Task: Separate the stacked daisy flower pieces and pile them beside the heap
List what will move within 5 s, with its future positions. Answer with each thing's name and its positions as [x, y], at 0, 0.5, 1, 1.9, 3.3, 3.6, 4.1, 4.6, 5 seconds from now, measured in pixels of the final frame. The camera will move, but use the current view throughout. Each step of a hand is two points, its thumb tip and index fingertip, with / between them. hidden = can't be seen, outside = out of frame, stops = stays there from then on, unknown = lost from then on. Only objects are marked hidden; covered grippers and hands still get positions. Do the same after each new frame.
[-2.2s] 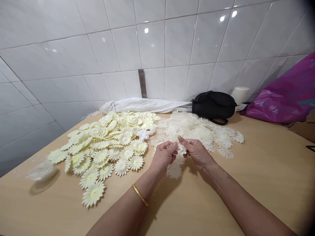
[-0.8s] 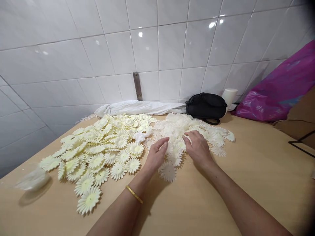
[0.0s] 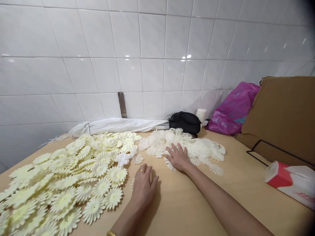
stack of pale yellow daisy pieces: [113, 198] [113, 198] [113, 198] [113, 198] [149, 176] [169, 167] [163, 173] [160, 175] [158, 179]
left hand: [154, 176]/[152, 168] [162, 179]/[160, 174] [121, 202]/[125, 205] unknown
right hand: [165, 155]/[166, 148] [196, 153]/[204, 149] [156, 178]/[155, 172] [162, 174]/[162, 174] [159, 173]/[156, 180] [168, 162]/[169, 167] [164, 165]/[164, 177] [161, 169]/[165, 180] [163, 168]/[163, 177]

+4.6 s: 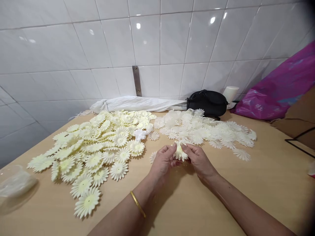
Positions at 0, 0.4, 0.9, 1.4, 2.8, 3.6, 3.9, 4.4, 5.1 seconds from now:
stack of pale yellow daisy pieces: [180, 151] [178, 155] [177, 151] [173, 150] [172, 153] [179, 149] [177, 152] [174, 153] [175, 160]
left hand: [178, 146]/[178, 152] [185, 154]/[182, 153] [171, 142]/[181, 156] [173, 143]/[172, 145] [175, 147]/[170, 152] [178, 148]/[177, 151] [180, 152]/[180, 156] [181, 149]/[178, 159] [183, 152]/[177, 153]
right hand: [182, 146]/[185, 156] [185, 145]/[183, 153] [180, 149]/[178, 155] [177, 155]/[177, 156] [180, 152]/[181, 155] [183, 147]/[184, 151] [180, 150]/[181, 156] [182, 149]/[177, 152] [182, 150]/[181, 147]

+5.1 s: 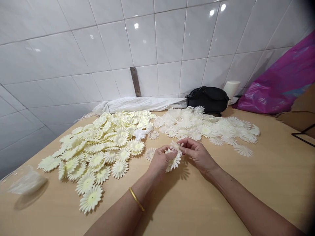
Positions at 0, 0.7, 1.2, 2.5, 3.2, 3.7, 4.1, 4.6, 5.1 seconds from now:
stack of pale yellow daisy pieces: [174, 157] [173, 159] [170, 157] [164, 149] [174, 159] [165, 154] [163, 151] [162, 152] [167, 154]
left hand: [180, 150]/[175, 150] [178, 150]/[173, 150] [173, 144]/[172, 147] [173, 148]/[169, 144] [179, 148]/[178, 156] [172, 144]/[168, 149] [173, 145]/[170, 149] [162, 138]/[164, 142] [171, 149]/[167, 144]
right hand: [179, 147]/[179, 145] [183, 140]/[187, 149] [174, 153]/[177, 153] [184, 141]/[184, 146] [181, 143]/[182, 156] [186, 138]/[190, 148] [186, 137]/[184, 140] [185, 145]/[182, 137] [182, 144]/[177, 140]

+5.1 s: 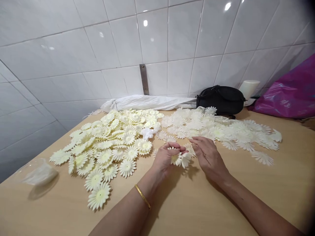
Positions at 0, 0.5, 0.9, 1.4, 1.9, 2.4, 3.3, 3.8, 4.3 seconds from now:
stack of pale yellow daisy pieces: [177, 156] [168, 156] [183, 157] [185, 156] [174, 159] [183, 156] hidden hidden hidden
left hand: [182, 151]/[177, 146] [172, 145]/[169, 143] [189, 150]/[185, 150] [188, 152]/[186, 158] [182, 150]/[177, 151] [186, 155]/[183, 155] [179, 149]/[178, 150] [188, 153]/[184, 156] [177, 144]/[172, 146]
right hand: [193, 147]/[188, 142] [188, 169]/[185, 165] [191, 151]/[191, 154] [190, 150]/[192, 157] [199, 141]/[203, 150] [190, 153]/[189, 154] [201, 139]/[201, 149] [190, 149]/[190, 157] [193, 149]/[188, 146]

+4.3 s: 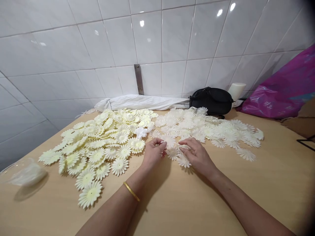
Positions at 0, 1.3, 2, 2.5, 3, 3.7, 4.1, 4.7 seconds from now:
stack of pale yellow daisy pieces: hidden [178, 146] [179, 151] [163, 149] [170, 152] [168, 149] [166, 153] [162, 146]
left hand: [168, 142]/[164, 144] [182, 148]/[181, 149] [177, 145]/[177, 147] [170, 149]/[167, 142] [182, 152]/[178, 155] [176, 147]/[175, 150] [169, 146]/[173, 147] [169, 145]/[165, 141]
right hand: [183, 146]/[179, 143] [180, 144]/[186, 153] [178, 148]/[183, 157] [182, 144]/[186, 153] [184, 140]/[189, 155] [184, 143]/[186, 151] [190, 137]/[198, 148] [172, 154]/[168, 145]

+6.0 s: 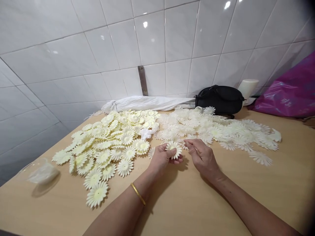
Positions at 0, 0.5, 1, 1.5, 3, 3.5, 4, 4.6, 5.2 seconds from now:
stack of pale yellow daisy pieces: [174, 149] [173, 148] [172, 145] [170, 146] [178, 152] [176, 155] [177, 152] [181, 149] [179, 149]
left hand: [180, 149]/[179, 149] [175, 141]/[179, 160] [172, 141]/[181, 152] [173, 145]/[172, 145] [179, 144]/[177, 156] [175, 142]/[178, 156] [179, 144]/[176, 151] [181, 148]/[179, 153] [181, 147]/[179, 153]
right hand: [188, 145]/[184, 144] [186, 144]/[179, 145] [183, 150]/[178, 152] [195, 140]/[194, 137] [193, 138]/[194, 142] [193, 141]/[190, 134] [193, 140]/[194, 142] [182, 150]/[181, 139] [181, 150]/[180, 153]

